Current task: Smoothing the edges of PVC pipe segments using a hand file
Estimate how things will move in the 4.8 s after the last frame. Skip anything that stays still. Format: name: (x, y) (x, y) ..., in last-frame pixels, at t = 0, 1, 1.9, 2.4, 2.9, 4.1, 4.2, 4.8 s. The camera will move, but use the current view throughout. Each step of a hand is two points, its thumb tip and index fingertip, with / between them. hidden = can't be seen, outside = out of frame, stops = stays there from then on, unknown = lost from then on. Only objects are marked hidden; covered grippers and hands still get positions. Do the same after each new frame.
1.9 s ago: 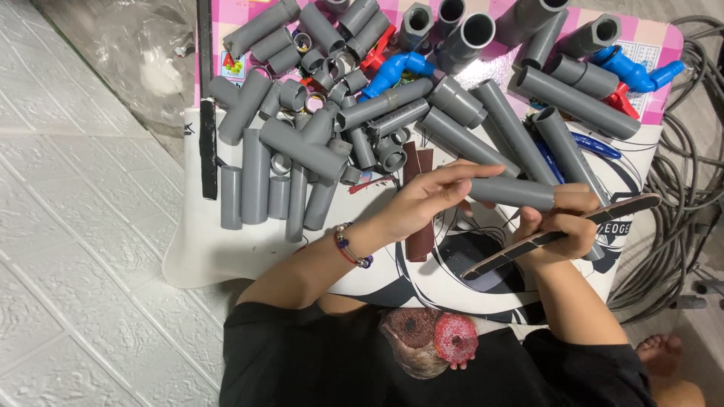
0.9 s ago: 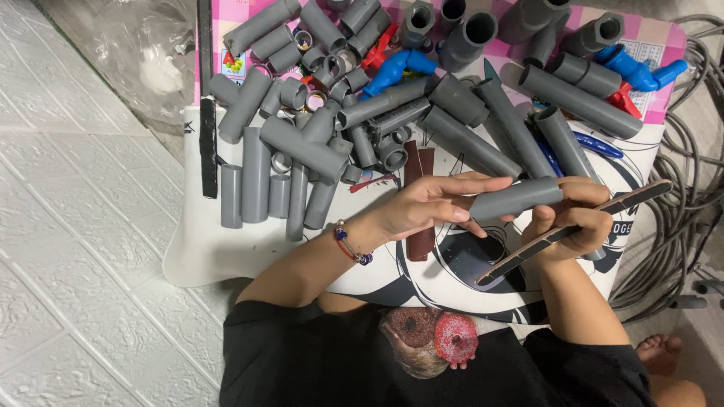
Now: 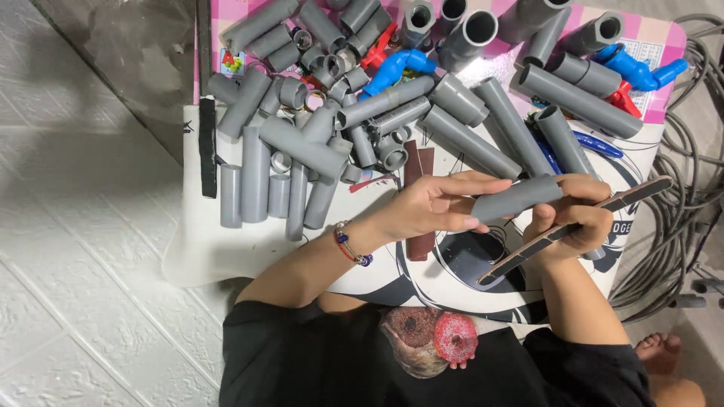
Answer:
short gray PVC pipe with pointed end: (516, 198) (513, 196) (501, 194) (506, 190) (504, 192) (501, 191) stops
long flat black hand file: (575, 225) (567, 222) (555, 212) (558, 201) (555, 205) (554, 205) (554, 205) (550, 211)
left hand: (472, 224)/(502, 186) (473, 217)/(505, 183) (482, 223)/(509, 184) (477, 234)/(511, 192) (484, 232)/(513, 196) (474, 227)/(509, 195) (472, 227)/(511, 195) (482, 236)/(506, 199)
right hand: (542, 208)/(566, 215) (536, 201)/(557, 215) (525, 189)/(546, 206) (537, 175)/(551, 188) (528, 180)/(546, 193) (529, 178)/(545, 193) (529, 178)/(546, 192) (522, 182)/(541, 200)

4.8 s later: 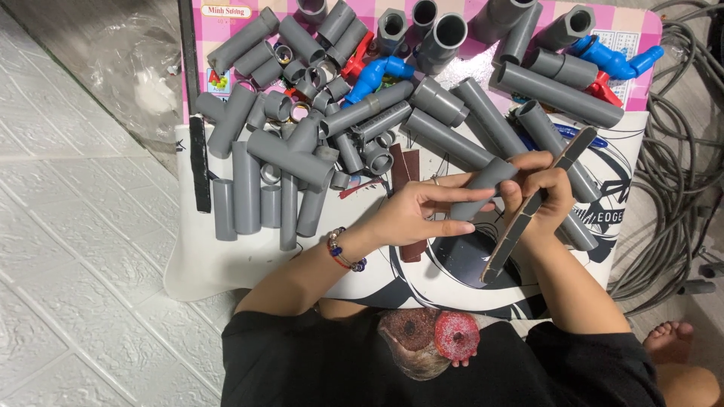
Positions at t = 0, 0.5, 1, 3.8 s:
short gray PVC pipe with pointed end: (482, 189) (477, 190) (492, 193) (455, 181)
left hand: (469, 231)/(490, 194) (470, 230)/(487, 197) (466, 232)/(491, 198) (457, 202)/(463, 148)
right hand: (504, 176)/(525, 193) (502, 181)/(523, 195) (521, 172)/(536, 184) unknown

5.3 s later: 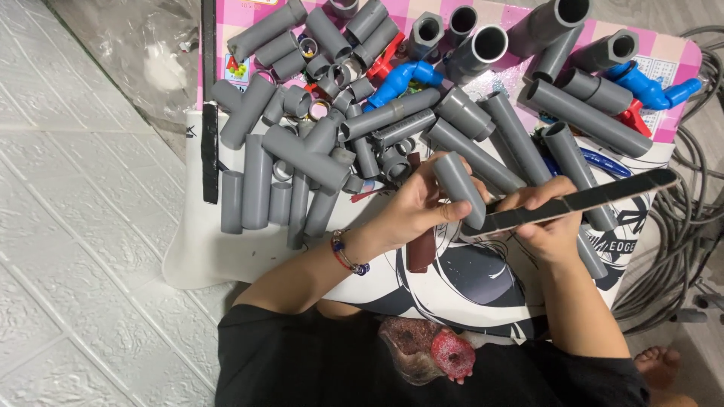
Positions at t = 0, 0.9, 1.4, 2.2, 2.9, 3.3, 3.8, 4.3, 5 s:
short gray PVC pipe with pointed end: (460, 190) (461, 191) (464, 205) (466, 213) (467, 213) (473, 216) (473, 219) (471, 218) (469, 209)
long flat black hand file: (569, 203) (548, 230) (528, 248) (541, 251) (666, 214) (570, 260) (575, 262) (581, 258) (588, 214)
left hand: (469, 208)/(469, 174) (465, 202)/(468, 145) (470, 213)/(468, 175) (471, 231)/(466, 186) (476, 225)/(476, 180) (479, 227)/(490, 178) (479, 227)/(492, 182) (480, 231)/(493, 185) (478, 226)/(468, 195)
right hand: (513, 232)/(524, 209) (513, 237)/(516, 230) (483, 250)/(498, 230) (500, 260)/(512, 233) (645, 235)/(616, 215) (505, 263)/(518, 235) (512, 268)/(523, 239) (534, 258)/(542, 236) (548, 237)/(547, 220)

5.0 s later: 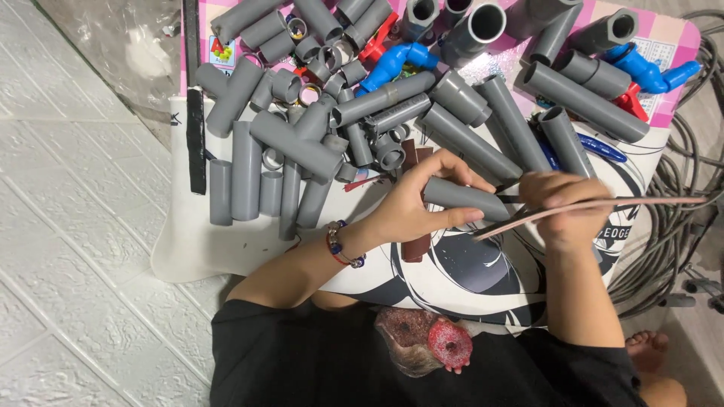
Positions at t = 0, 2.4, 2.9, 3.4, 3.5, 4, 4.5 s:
short gray PVC pipe with pointed end: (466, 200) (472, 201) (481, 205) (485, 206) (482, 202) (471, 191) (463, 194)
long flat black hand file: (588, 205) hidden hidden hidden (629, 208) (611, 213) (586, 213)
left hand: (475, 217)/(466, 186) (487, 210)/(469, 184) (496, 220)/(475, 189) (489, 227)/(483, 178) (480, 226)/(482, 178) (471, 195)/(467, 151) (466, 213)/(474, 139)
right hand: (547, 228)/(546, 211) (581, 295)/(574, 305) unknown

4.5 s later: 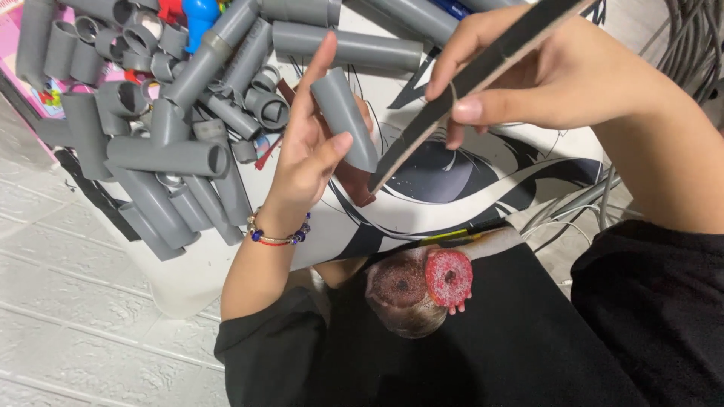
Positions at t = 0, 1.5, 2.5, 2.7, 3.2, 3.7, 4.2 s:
short gray PVC pipe with pointed end: (345, 120) (345, 91) (334, 79) (333, 91) (354, 123) (350, 124) (333, 91)
long flat black hand file: (481, 70) (417, 62) (417, 37) (396, 79) (406, 114) (400, 112) (383, 108)
left hand: (352, 143)/(329, 44) (349, 111)/(321, 16) (336, 98)/(313, 16) (333, 103)/(313, 21) (357, 130)/(329, 57) (354, 133)/(330, 56) (332, 103)/(316, 25)
right hand: (458, 117)/(437, 95) (385, 82)/(387, 90) (386, 67)/(400, 72) (368, 97)/(383, 106) (369, 133)/(378, 128) (369, 137)/(379, 127) (367, 126)/(375, 118)

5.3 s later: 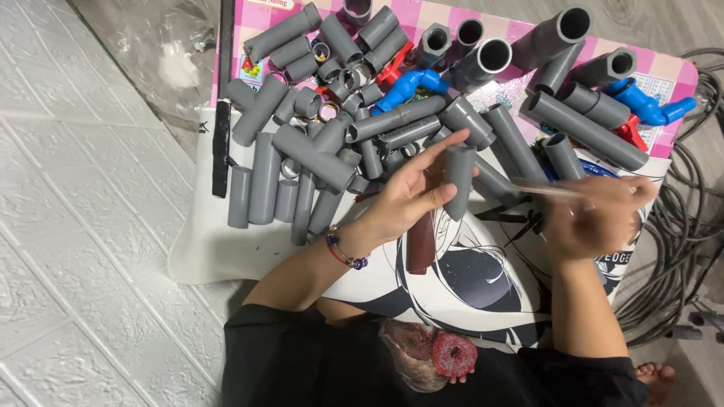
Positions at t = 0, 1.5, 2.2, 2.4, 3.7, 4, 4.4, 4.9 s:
short gray PVC pipe with pointed end: (457, 182) (443, 198) (464, 217) (453, 220) (463, 217) (442, 220) (430, 249) (432, 225)
long flat black hand file: (575, 196) (525, 140) stops
left hand: (457, 195)/(466, 133) (425, 164)/(484, 171) (446, 178)/(457, 167) (422, 188)/(419, 182) (423, 193)/(420, 194) (409, 190)/(409, 192) (410, 191)/(406, 193) (418, 196)/(408, 194)
right hand: (547, 193)/(562, 198) (514, 183)/(560, 147) (454, 224)/(479, 211) (438, 219)/(456, 215) (453, 222)/(448, 204) (428, 224)/(428, 228) (419, 249)/(418, 249) (418, 235)/(422, 235)

